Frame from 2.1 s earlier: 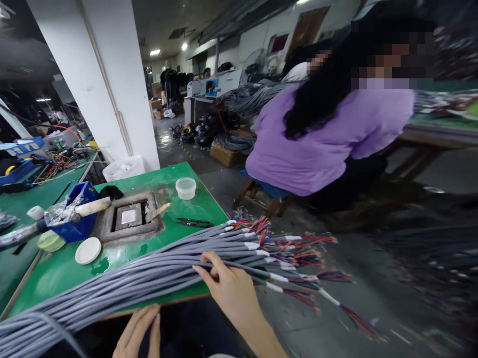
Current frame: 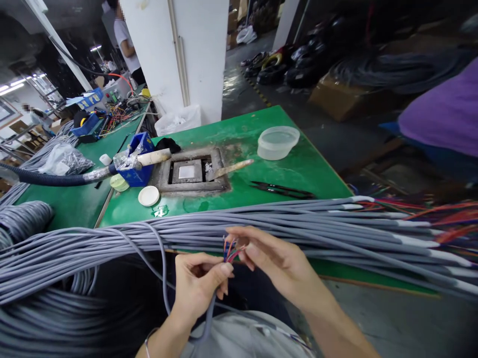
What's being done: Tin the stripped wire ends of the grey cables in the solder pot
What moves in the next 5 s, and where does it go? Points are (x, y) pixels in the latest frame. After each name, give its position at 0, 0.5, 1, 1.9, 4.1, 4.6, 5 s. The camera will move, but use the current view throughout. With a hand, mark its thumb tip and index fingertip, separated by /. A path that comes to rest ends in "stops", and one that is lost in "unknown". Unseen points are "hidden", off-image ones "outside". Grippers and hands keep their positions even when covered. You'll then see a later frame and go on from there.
grey cable with stripped coloured wire ends: (226, 263) (226, 271) (192, 257) (195, 241) (182, 165) (187, 169) (183, 167)
left hand: (232, 262)/(230, 269) (227, 272)/(232, 280) (204, 244)/(206, 258) (207, 231)/(203, 252) (183, 165)/(184, 172) (186, 170)/(187, 176) (184, 167)/(183, 175)
right hand: (242, 245)/(222, 234) (231, 248)/(224, 256) (214, 241)/(215, 258) (216, 228)/(218, 239) unknown

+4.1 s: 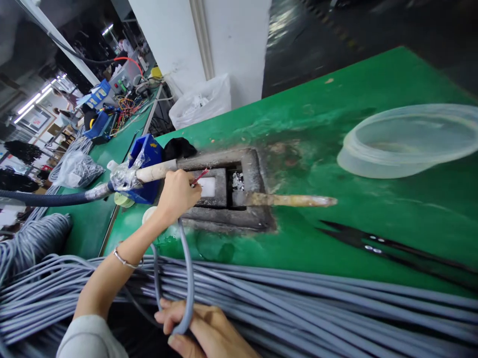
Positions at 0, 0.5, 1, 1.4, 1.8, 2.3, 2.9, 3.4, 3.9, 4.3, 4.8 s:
grey cable with stripped coloured wire ends: (191, 184) (199, 187) (192, 188) (146, 211) (151, 212) (194, 191) (204, 188) (203, 199) outside outside outside
left hand: (193, 184)/(194, 195) (199, 189)/(201, 197) (194, 189)/(192, 200) (147, 214)/(149, 221) (151, 214)/(154, 221) (194, 193)/(193, 203) (201, 192)/(201, 199) (213, 196)/(209, 214) outside outside outside

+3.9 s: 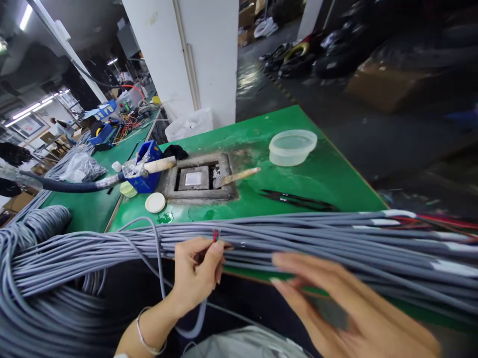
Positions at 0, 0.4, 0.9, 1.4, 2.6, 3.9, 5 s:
grey cable with stripped coloured wire ends: (214, 244) (221, 278) (232, 287) (232, 299) (221, 290) (219, 286) (219, 299)
left hand: (226, 240)/(230, 266) (230, 282)/(225, 275) (235, 287)/(239, 290) (242, 297)/(242, 302) (221, 286)/(228, 299) (216, 281)/(222, 290) (233, 301)/(231, 295)

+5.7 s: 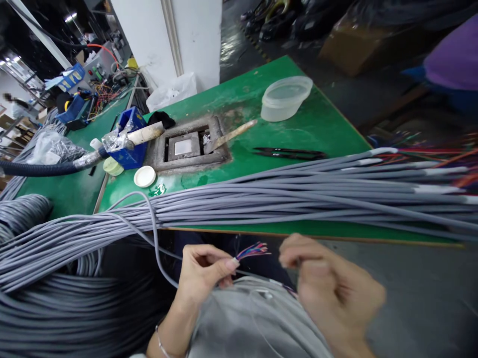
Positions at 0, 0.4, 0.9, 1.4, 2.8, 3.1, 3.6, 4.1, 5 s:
grey cable with stripped coloured wire ends: (238, 260) (240, 260) (237, 260) (232, 254) (220, 262) (221, 264) (232, 272) (222, 267) (219, 258)
left hand: (243, 260)/(236, 267) (248, 261)/(239, 271) (236, 271)/(245, 242) (236, 253)/(236, 256) (229, 258)/(229, 261) (230, 260)/(229, 265) (238, 271)/(232, 276) (233, 264)/(236, 267) (217, 253)/(221, 266)
right hand: (287, 248)/(273, 261) (241, 252)/(243, 269) (238, 251)/(244, 268) (239, 251)/(238, 258) (242, 246)/(239, 254) (251, 241)/(244, 252) (251, 251)/(237, 266) (233, 254)/(235, 266) (237, 249)/(236, 260)

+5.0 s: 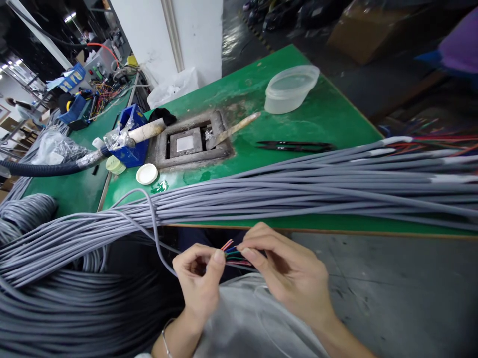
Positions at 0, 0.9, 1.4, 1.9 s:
grey cable with stripped coloured wire ends: (223, 254) (221, 259) (217, 254) (207, 247)
left hand: (220, 248)/(224, 261) (231, 255)/(234, 259) (219, 250)/(220, 257) (210, 242)/(213, 252)
right hand: (241, 244)/(240, 255) (237, 245)/(234, 256) (228, 254)/(230, 249) (260, 226)/(258, 233)

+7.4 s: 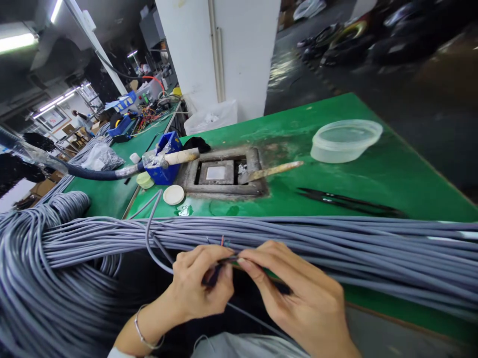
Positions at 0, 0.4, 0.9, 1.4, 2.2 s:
left hand: (222, 261)/(235, 256) (225, 264)/(229, 275) (233, 262)/(233, 271) (230, 261)/(226, 271) (230, 255)/(226, 270)
right hand: (243, 253)/(239, 262) (266, 247)/(258, 255) (264, 248)/(259, 262) (247, 251)/(230, 250) (244, 263)/(241, 264)

